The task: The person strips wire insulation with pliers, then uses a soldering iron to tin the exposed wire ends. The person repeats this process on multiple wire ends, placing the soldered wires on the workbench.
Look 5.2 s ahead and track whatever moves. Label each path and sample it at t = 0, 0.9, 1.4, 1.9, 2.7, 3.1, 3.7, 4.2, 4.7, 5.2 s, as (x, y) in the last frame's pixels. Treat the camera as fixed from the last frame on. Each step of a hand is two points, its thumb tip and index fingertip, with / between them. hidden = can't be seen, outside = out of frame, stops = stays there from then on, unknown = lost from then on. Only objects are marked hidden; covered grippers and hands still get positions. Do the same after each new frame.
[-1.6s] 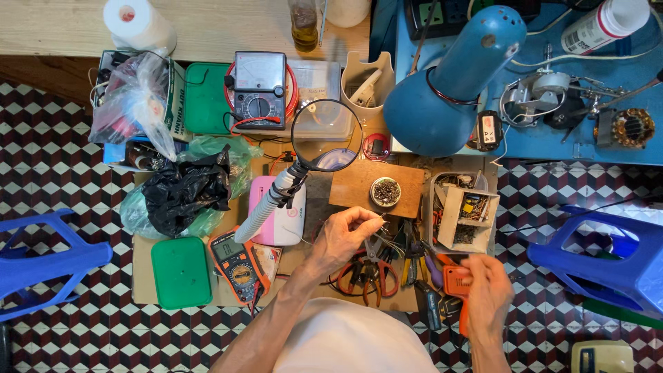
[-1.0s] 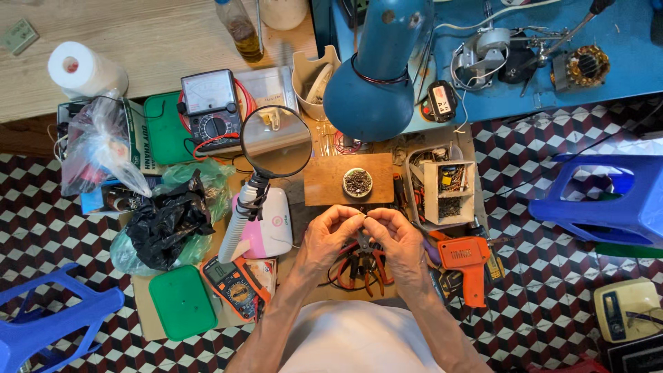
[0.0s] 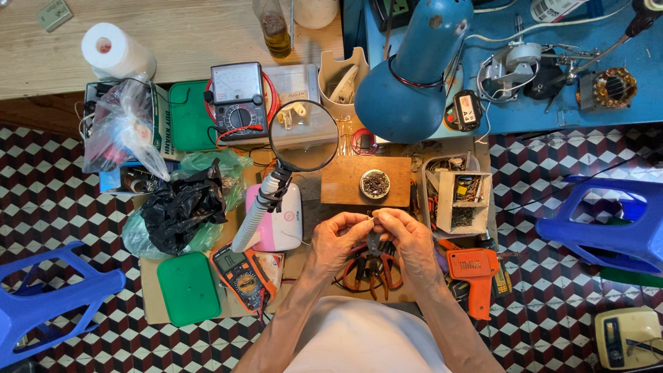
orange soldering gun: (473, 266) (473, 266) (473, 266) (479, 267) (509, 274) (439, 231) (427, 223) (423, 225) stops
thin bundle of wires: (371, 218) (365, 216) (361, 224) (361, 207) (369, 192) (365, 184) stops
left hand: (367, 224)/(369, 221) (359, 219)/(363, 218) (355, 231)/(361, 226) (357, 211)/(359, 209) (365, 195)/(366, 196) (360, 185)/(359, 185) stops
right hand: (386, 217)/(376, 214) (376, 217)/(370, 217) (368, 232)/(364, 232) (466, 287)/(506, 279) (474, 264)/(498, 249) (406, 254)/(408, 235) (395, 234)/(402, 224) (392, 230)/(403, 220) (398, 243)/(394, 228) (394, 239)/(399, 236)

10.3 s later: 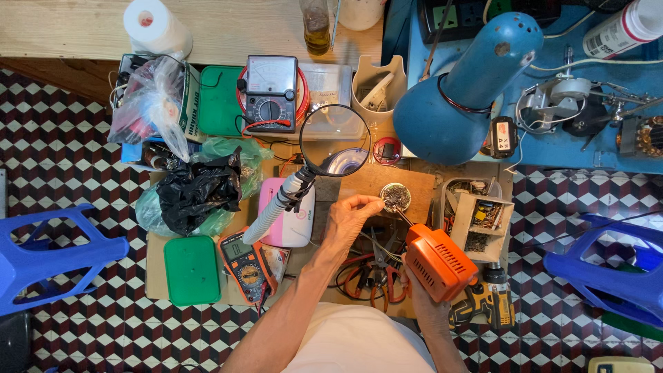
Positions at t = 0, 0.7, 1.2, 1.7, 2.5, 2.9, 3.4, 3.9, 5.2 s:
orange soldering gun: (440, 263) (445, 263) (456, 324) (498, 307) (476, 294) stops
thin bundle of wires: (384, 205) (385, 205) (376, 228) (398, 258) (403, 241) (399, 234) (395, 233) (398, 239) (376, 231)
left hand: (380, 205)/(380, 204) (380, 205)/(380, 205) (368, 226)/(369, 222) (390, 259)/(390, 255) (394, 242)/(400, 242) (389, 236)/(395, 238) (387, 231)/(391, 239) (394, 243)/(391, 239) (374, 235)/(370, 228)
right hand: (405, 267)/(411, 257) (409, 266)/(414, 257) (445, 338)/(481, 328) (491, 319)/(525, 324) (434, 238)/(415, 232) (409, 236)/(402, 232) (409, 239)/(405, 238) (405, 240)/(405, 237) (378, 241)/(380, 229)

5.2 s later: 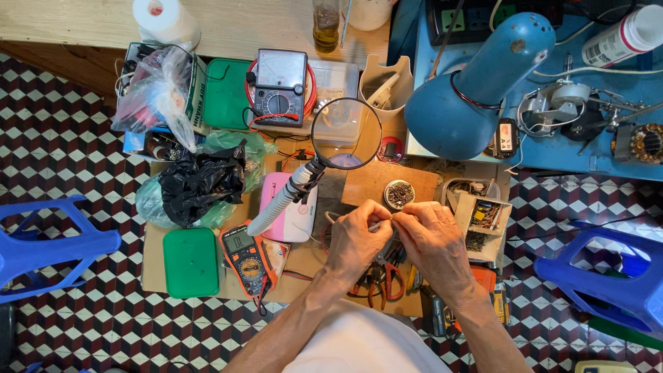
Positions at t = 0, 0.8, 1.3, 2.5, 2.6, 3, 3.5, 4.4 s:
thin bundle of wires: (392, 218) (393, 220) (365, 234) (388, 228) (391, 229) (395, 227) stops
left hand: (389, 222)/(385, 216) (392, 227)/(395, 229) (355, 243)/(360, 239) (382, 232)/(386, 232) (385, 234)/(389, 234) (388, 232)/(395, 233) stops
right hand: (395, 227)/(397, 215) (403, 222)/(399, 224) (380, 239)/(373, 242) (397, 240)/(400, 232) (402, 239)/(397, 241) (406, 246)/(414, 226) (405, 239)/(398, 237) (408, 246)/(414, 231)

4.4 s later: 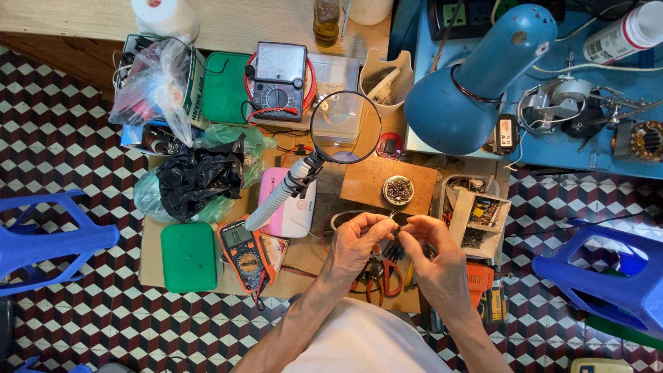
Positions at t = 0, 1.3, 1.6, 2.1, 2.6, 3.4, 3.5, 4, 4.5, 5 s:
orange soldering gun: (479, 280) (473, 279) (474, 275) (533, 314) (446, 251) (435, 252) (436, 252) (429, 256) stops
thin bundle of wires: (394, 220) (383, 197) stops
left hand: (387, 224)/(391, 225) (381, 201)/(380, 200) (385, 197)/(381, 194) stops
right hand: (405, 239)/(412, 223) (457, 293)/(496, 285) (461, 286)/(498, 287) (488, 293)/(498, 283) (408, 251)/(411, 255) (398, 259)/(408, 248) (398, 261)/(406, 247) (429, 241)/(422, 223) (406, 247)/(416, 230) (397, 248)/(417, 231)

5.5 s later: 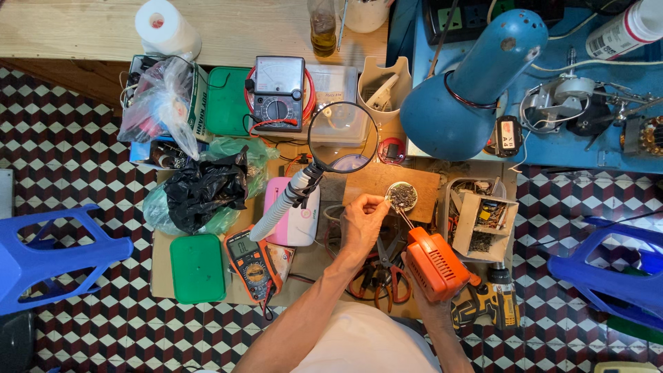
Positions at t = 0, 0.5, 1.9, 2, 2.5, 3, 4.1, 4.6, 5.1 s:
orange soldering gun: (437, 265) (437, 265) (443, 263) (443, 263) (477, 319) (486, 303) (484, 298) stops
thin bundle of wires: (388, 201) (389, 201) (388, 201) (387, 201) (374, 225) (399, 246) (370, 240) (300, 294) (222, 303)
left hand: (388, 202)/(384, 202) (388, 203)/(384, 203) (387, 202)/(384, 203) (386, 203)/(384, 203) (372, 230)/(373, 223) (395, 255)/(390, 248) (367, 250)/(367, 245) (277, 298)/(282, 289) (208, 318)/(217, 313)
right hand: (401, 254)/(422, 236) (420, 254)/(421, 235) (406, 255)/(422, 239) (407, 259)/(427, 241) (472, 330)/(504, 330) (502, 324)/(535, 326) (426, 251)/(419, 245) (371, 291)/(371, 291) (280, 263)/(286, 252)

